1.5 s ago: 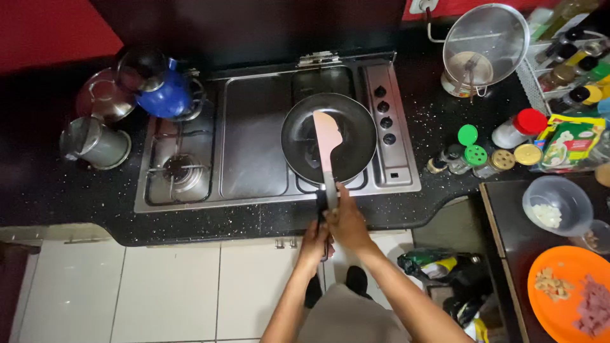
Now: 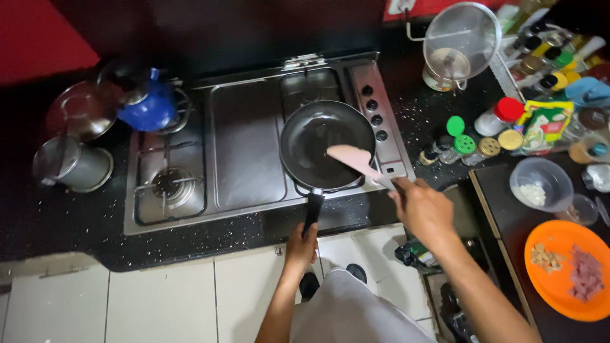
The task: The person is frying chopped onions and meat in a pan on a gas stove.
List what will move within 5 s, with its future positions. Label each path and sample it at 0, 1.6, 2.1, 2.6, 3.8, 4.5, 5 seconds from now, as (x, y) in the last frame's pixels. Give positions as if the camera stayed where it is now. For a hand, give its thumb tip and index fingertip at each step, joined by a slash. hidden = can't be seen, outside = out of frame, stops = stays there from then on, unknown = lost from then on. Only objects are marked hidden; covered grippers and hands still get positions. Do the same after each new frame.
black frying pan: (327, 146) (302, 155) (334, 145) (332, 147) (333, 146) (325, 147) (328, 150)
pink spatula with grey handle: (364, 167) (343, 166) (343, 166) (343, 166) (364, 174) (364, 168) (343, 164)
left hand: (315, 224)/(315, 232) (281, 249)/(278, 248) (315, 232)/(311, 232) (319, 235)/(313, 232) (323, 232)/(320, 232) (316, 232)/(321, 233) (315, 233)/(319, 235)
right hand: (388, 196)/(389, 182) (554, 202)/(547, 195) (405, 162)/(404, 160) (342, 135)/(340, 134) (395, 198)/(392, 182) (396, 189)/(391, 175) (376, 186)/(371, 170)

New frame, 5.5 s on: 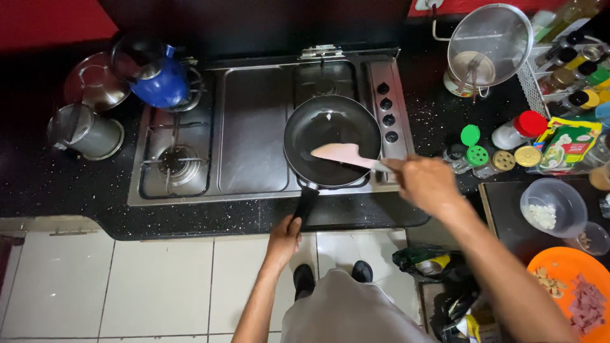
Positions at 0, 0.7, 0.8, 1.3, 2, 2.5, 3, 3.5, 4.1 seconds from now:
pink spatula with grey handle: (355, 159) (338, 142) (336, 158) (368, 152) (351, 145) (345, 141) (352, 160) (353, 135) (335, 155)
right hand: (399, 180)/(386, 161) (372, 161)/(369, 146) (377, 170)/(371, 154) (398, 180)/(393, 165) (378, 174)/(374, 159) (371, 168)/(369, 154) (400, 174)/(388, 159) (375, 161)/(374, 146) (382, 172)/(369, 154)

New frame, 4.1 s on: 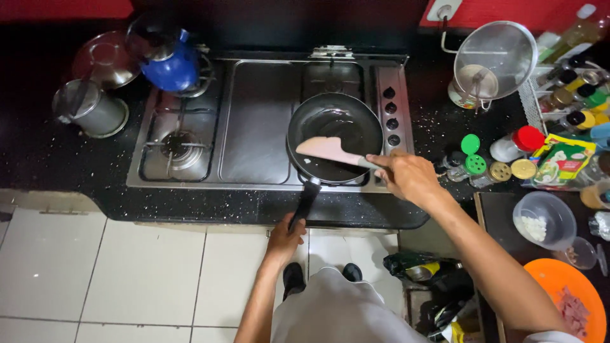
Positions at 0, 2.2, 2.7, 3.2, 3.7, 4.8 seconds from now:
black frying pan: (335, 137) (303, 140) (333, 123) stops
pink spatula with grey handle: (339, 155) (351, 154) (351, 154) (348, 150) (350, 143) (349, 153)
clear plastic onion bowl: (544, 220) (568, 218) (446, 196) (303, 181) (306, 113) (315, 94)
chopped white onions: (532, 228) (546, 224) (431, 205) (306, 186) (302, 116) (318, 111)
left hand: (303, 222)/(299, 216) (256, 234)/(251, 230) (305, 221)/(291, 208) (271, 189)/(278, 181) (286, 119)/(278, 100) (309, 114)/(302, 85)
right hand: (385, 174)/(374, 156) (521, 245)/(520, 240) (436, 246)/(428, 228) (355, 203)/(368, 173) (365, 183)/(374, 169) (364, 187)/(373, 174)

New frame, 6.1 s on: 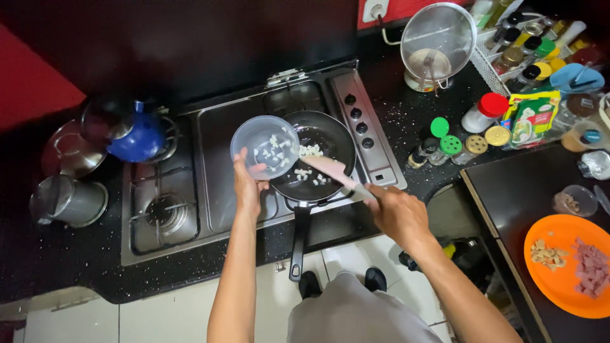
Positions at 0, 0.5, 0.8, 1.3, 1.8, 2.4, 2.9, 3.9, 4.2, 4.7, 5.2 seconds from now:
pink spatula with grey handle: (338, 175) (305, 166) (313, 175) (303, 188) (366, 150) (334, 182) (346, 167) (325, 152) (356, 143) (350, 140) (344, 150)
clear plastic onion bowl: (265, 148) (415, 137) outside (429, 243) stops
chopped white onions: (309, 160) (309, 160) (309, 160) (309, 160) (309, 160) (288, 177) (297, 186) (301, 176) (317, 182) (317, 184) (298, 181)
left hand: (236, 155)/(247, 148) (349, 137)/(355, 139) (445, 169)/(449, 172) (461, 169)/(443, 147) (286, 224)/(289, 230) (309, 236)/(320, 233) (308, 236)/(317, 238) stops
right hand: (366, 201)/(364, 186) (355, 214)/(357, 196) (366, 212)/(366, 202) (374, 213)/(376, 201) (407, 185)/(404, 171) (375, 195)/(369, 184) (391, 190)/(374, 167) (359, 170)/(353, 156) (400, 152)/(376, 143) (393, 141)/(373, 133) (403, 148)/(395, 137)

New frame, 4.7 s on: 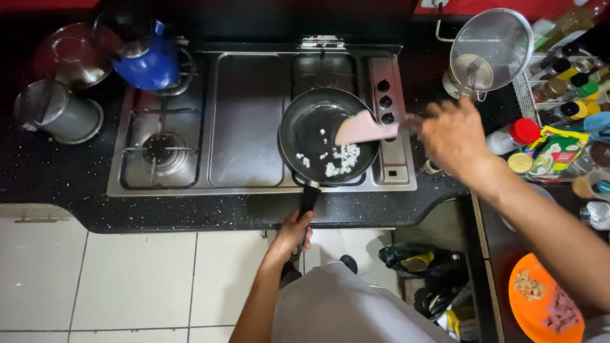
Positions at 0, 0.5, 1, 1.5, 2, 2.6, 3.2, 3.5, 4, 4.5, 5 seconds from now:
pink spatula with grey handle: (376, 131) (363, 140) (362, 137) (361, 129) (374, 142) (366, 150) (358, 142) (344, 143) (355, 135) (351, 142) (365, 156)
chopped white onions: (343, 158) (321, 152) (324, 132) (328, 143) (335, 154) (324, 158) (319, 128) (332, 113) (333, 148) (331, 146) (330, 140)
right hand: (427, 139)/(409, 127) (430, 151)/(424, 139) (402, 165)/(394, 148) (411, 156)/(396, 135) (421, 145)/(417, 142) (425, 135)/(417, 127) (396, 170)/(387, 152) (389, 161)/(381, 142) (391, 156)/(389, 141) (389, 171)/(381, 152) (417, 180)/(400, 155)

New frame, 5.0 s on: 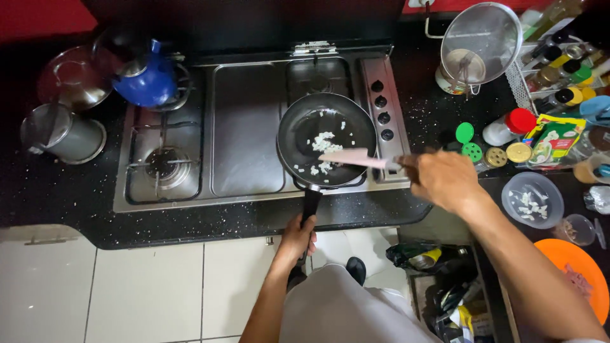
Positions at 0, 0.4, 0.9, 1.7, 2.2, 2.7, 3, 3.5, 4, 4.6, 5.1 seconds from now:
black frying pan: (326, 140) (324, 139) (319, 135) (322, 135) (314, 134) (302, 135) (304, 136) (307, 142) (309, 138) (304, 138) (307, 144)
pink spatula with grey handle: (362, 160) (352, 150) (343, 143) (359, 162) (330, 161) (288, 165) (321, 150) (322, 146) (350, 126) (335, 137) (323, 183)
chopped white onions: (325, 148) (324, 137) (311, 145) (320, 142) (314, 129) (294, 134) (294, 134) (293, 150) (305, 153) (291, 139) (292, 149)
left hand: (314, 217)/(313, 224) (312, 216)/(313, 223) (310, 221)/(313, 222) (312, 220)/(315, 221) (293, 212)/(298, 214) (273, 216)/(281, 215) (269, 215)/(277, 216) (261, 206)/(260, 208) (237, 172)/(241, 161) (232, 166)/(234, 156) (231, 167)/(234, 155)
right hand: (415, 181)/(397, 157) (387, 187)/(382, 168) (374, 172)/(375, 159) (398, 191)/(401, 179) (363, 187)/(360, 170) (311, 201)/(314, 186) (328, 185)/(334, 176) (337, 181)/(340, 169) (389, 135)/(394, 142) (364, 168)/(358, 154) (373, 214)/(373, 205)

